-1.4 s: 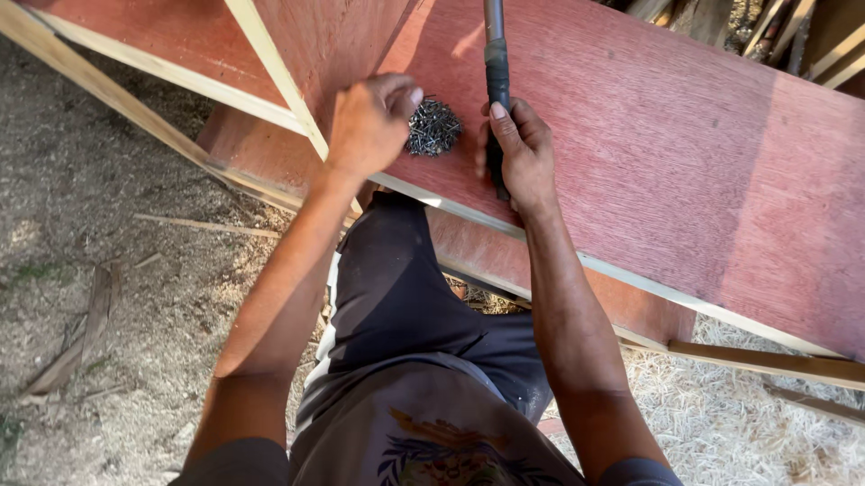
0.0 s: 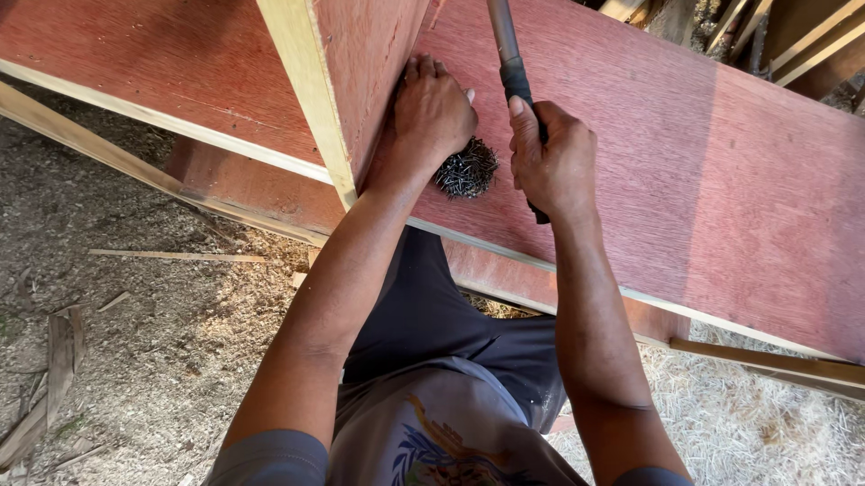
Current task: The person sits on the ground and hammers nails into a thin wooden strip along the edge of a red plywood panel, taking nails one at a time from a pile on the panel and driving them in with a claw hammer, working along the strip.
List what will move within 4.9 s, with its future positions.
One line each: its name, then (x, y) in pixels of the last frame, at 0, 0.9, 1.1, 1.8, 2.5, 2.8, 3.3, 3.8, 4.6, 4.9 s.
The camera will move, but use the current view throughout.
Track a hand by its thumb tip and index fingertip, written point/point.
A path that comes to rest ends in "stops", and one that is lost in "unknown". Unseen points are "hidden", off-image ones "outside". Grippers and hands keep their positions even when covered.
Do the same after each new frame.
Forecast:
claw hammer with black grip: (512, 70) (495, 85) (503, 68) (505, 67) (495, 83) (511, 99) (511, 109) (512, 107) (511, 108) (514, 119)
left hand: (472, 92)/(432, 62) (472, 91)/(432, 61) (472, 92)/(431, 59) (470, 93)/(429, 61) (467, 88)/(432, 64) (446, 101)/(442, 102) (465, 147)/(461, 147) (464, 102)/(454, 106) (410, 66)/(412, 60) (416, 61)/(414, 62)
right hand: (508, 99)/(511, 132) (504, 97)/(516, 127) (504, 92)/(513, 129) (508, 90)/(519, 128) (498, 99)/(516, 137) (516, 114)/(524, 151) (513, 124)/(516, 164) (516, 123)/(513, 163) (512, 125)/(513, 162) (521, 137)/(521, 175)

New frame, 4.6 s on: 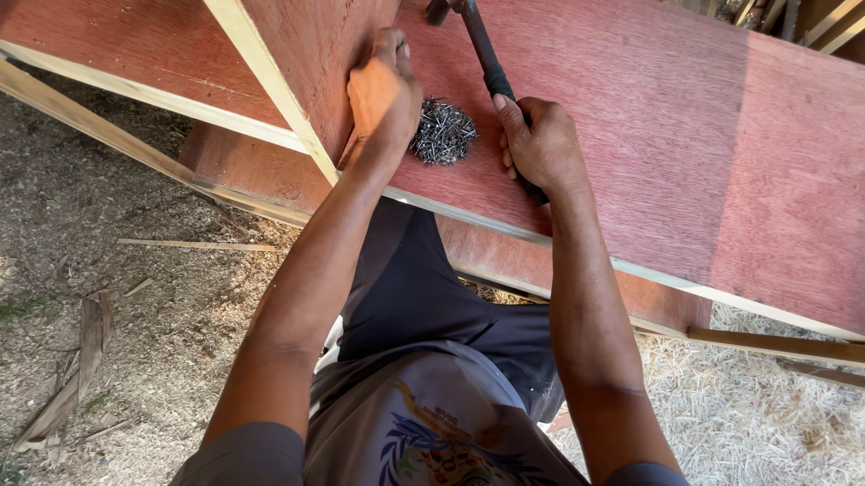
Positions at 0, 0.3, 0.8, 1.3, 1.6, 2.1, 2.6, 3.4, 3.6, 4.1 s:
claw hammer with black grip: (495, 78) (496, 88) (495, 81) (483, 90) (494, 85) (503, 78) (504, 75) (476, 94) stops
left hand: (398, 46)/(401, 40) (406, 41)/(404, 43) (399, 47)/(402, 50) (399, 49)/(402, 50) (399, 49)/(401, 51) (401, 68)/(401, 69) stops
right hand: (496, 96)/(502, 136) (504, 106)/(508, 147) (507, 110)/(513, 148) (491, 117)/(503, 146) (499, 116)/(509, 147) (504, 108)/(511, 142) (504, 105)/(507, 140) (483, 119)/(501, 146) (478, 123)/(501, 148) (484, 111)/(510, 144)

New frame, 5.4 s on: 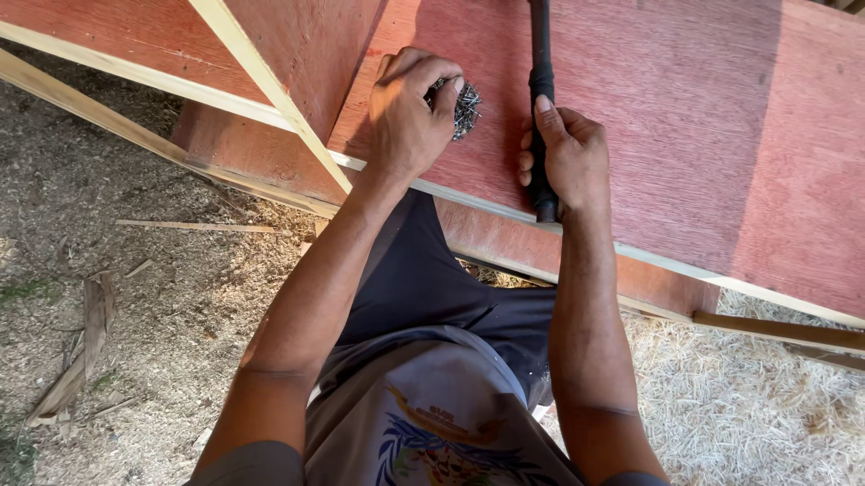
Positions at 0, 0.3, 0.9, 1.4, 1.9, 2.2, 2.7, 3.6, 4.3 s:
claw hammer with black grip: (542, 78) (535, 78) (584, 68) (489, 111) (462, 132) (455, 133) (467, 125) (461, 135) (459, 134)
clump of steel nails: (458, 108) (458, 108) (496, 106) (489, 106) stops
left hand: (458, 80)/(456, 73) (409, 53)/(411, 35) (472, 49)/(468, 39) (382, 81)/(384, 59) (377, 66)/(377, 69) (373, 69)/(379, 74) (372, 71)/(380, 80) (381, 87)/(372, 73) (384, 92)/(371, 62)
right hand: (542, 95)/(528, 131) (538, 98)/(525, 133) (570, 96)/(551, 121) (496, 155)/(496, 168) (468, 176)/(481, 195) (461, 175)/(473, 187) (468, 166)/(480, 179) (469, 177)/(480, 202) (467, 175)/(477, 204)

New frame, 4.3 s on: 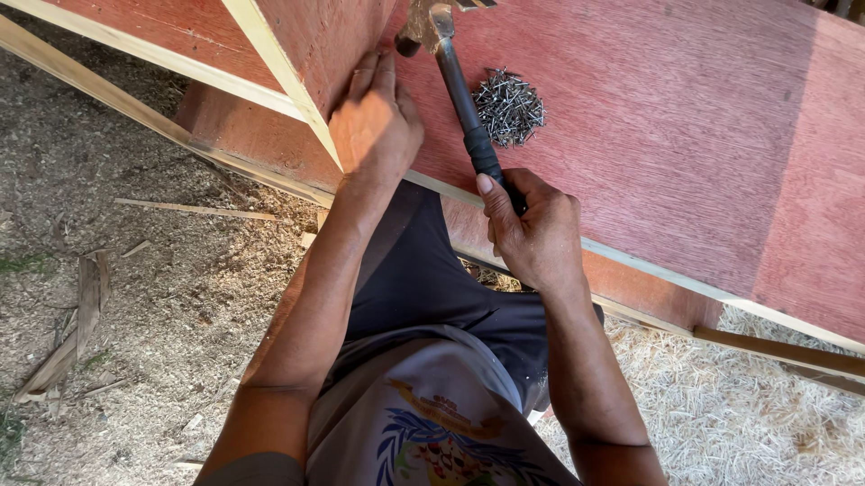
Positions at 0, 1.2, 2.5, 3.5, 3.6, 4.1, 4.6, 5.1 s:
claw hammer with black grip: (476, 135) (465, 132) (465, 132) (469, 124) (470, 125) (457, 129) (453, 145) (476, 107)
left hand: (399, 85)/(388, 53) (427, 88)/(393, 55) (414, 95)/(394, 81) (412, 94)/(401, 90) (411, 94)/(400, 91) (412, 92)/(403, 88) (353, 139)/(387, 107) (381, 129)/(374, 94)
right hand: (481, 177)/(490, 207) (474, 173)/(486, 180) (476, 172)/(486, 178) (475, 166)/(491, 172) (475, 165)/(491, 173) (464, 166)/(485, 169) (454, 178)/(478, 199) (476, 145)/(494, 166)

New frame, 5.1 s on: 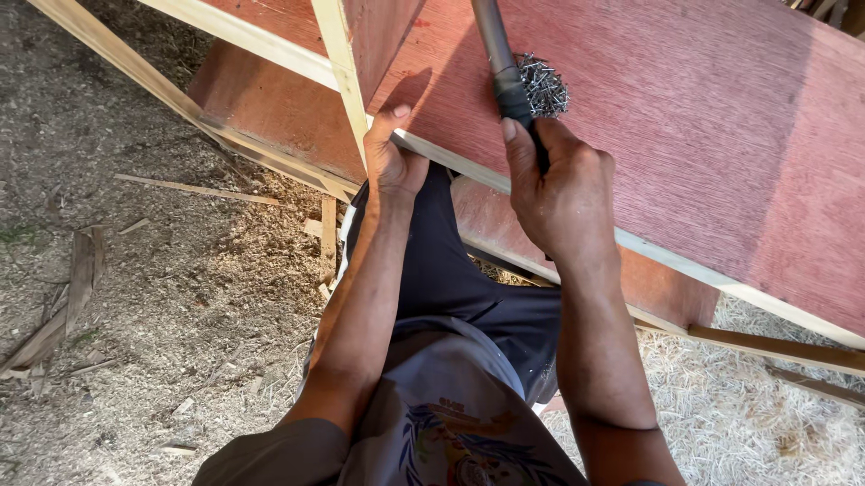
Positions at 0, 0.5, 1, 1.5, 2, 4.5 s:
claw hammer with black grip: (508, 86) (476, 111) (560, 104) (622, 105) (613, 111) (557, 179)
left hand: (402, 112)/(397, 78) (401, 114)/(399, 81) (457, 137)/(459, 155) (519, 72)/(509, 75) (506, 71)/(505, 69) (500, 70)/(497, 68)
right hand: (506, 124)/(520, 147) (479, 140)/(489, 146) (544, 147)/(544, 177) (606, 136)/(602, 165) (595, 137)/(597, 165) unknown

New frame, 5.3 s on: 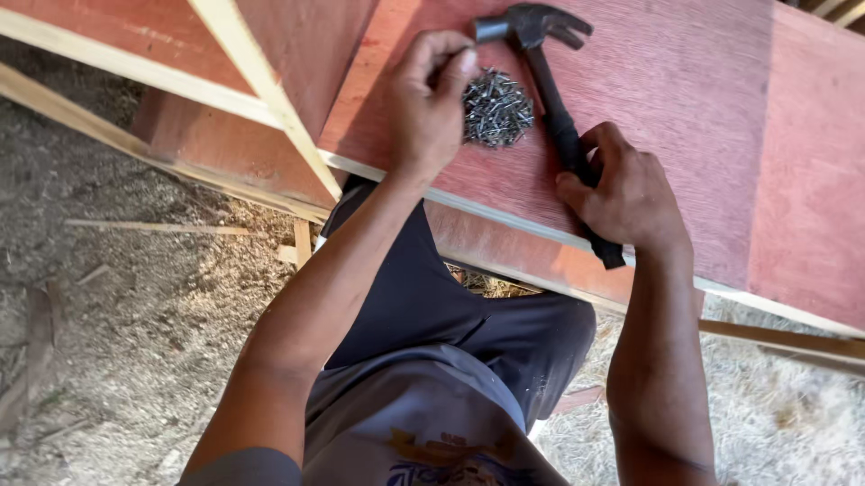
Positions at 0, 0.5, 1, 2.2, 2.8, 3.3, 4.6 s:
claw hammer with black grip: (558, 126) (559, 127) (599, 129) (565, 210) (566, 213) (545, 220) (595, 162)
clump of steel nails: (495, 109) (497, 103) (527, 80) (517, 76) stops
left hand: (469, 57)/(468, 51) (492, 116)/(492, 114) (515, 57)/(518, 57) (422, 165)/(418, 161) (422, 166)/(419, 169) (420, 165)/(419, 166) (514, 92)/(521, 92)
right hand: (563, 180)/(586, 156) (564, 155)/(556, 146) (589, 151)/(588, 140) (547, 210)/(567, 207) (559, 216)/(575, 219) (541, 228)/(557, 226) (582, 149)/(581, 167)

